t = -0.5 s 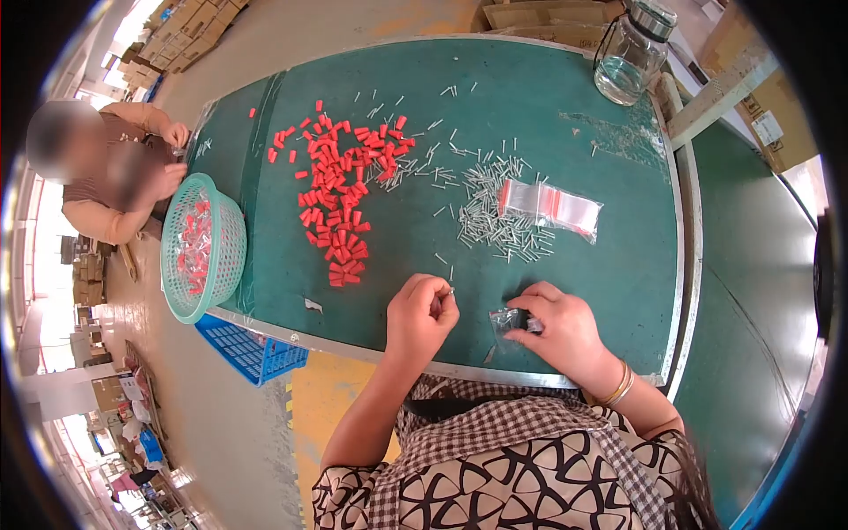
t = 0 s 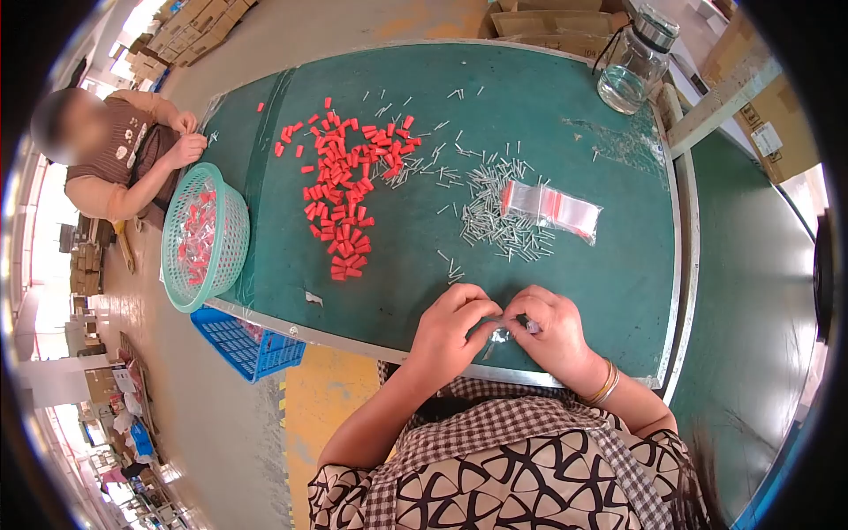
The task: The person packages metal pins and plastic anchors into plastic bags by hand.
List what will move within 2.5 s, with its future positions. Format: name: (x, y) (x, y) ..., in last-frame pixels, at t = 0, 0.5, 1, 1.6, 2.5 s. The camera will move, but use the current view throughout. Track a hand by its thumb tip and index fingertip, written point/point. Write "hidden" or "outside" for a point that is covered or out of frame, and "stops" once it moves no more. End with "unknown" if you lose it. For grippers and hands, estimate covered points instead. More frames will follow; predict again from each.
small clear plastic bag: (509, 327) (510, 323) (511, 325) (511, 309) (517, 303)
left hand: (493, 325)/(494, 312) (491, 334)/(488, 325) (493, 340)/(493, 330) (447, 286)/(439, 274) (445, 271)/(443, 265)
right hand: (508, 321)/(509, 314) (505, 349)/(487, 321) (506, 356)/(486, 330) (498, 335)/(491, 297) (502, 328)/(497, 293)

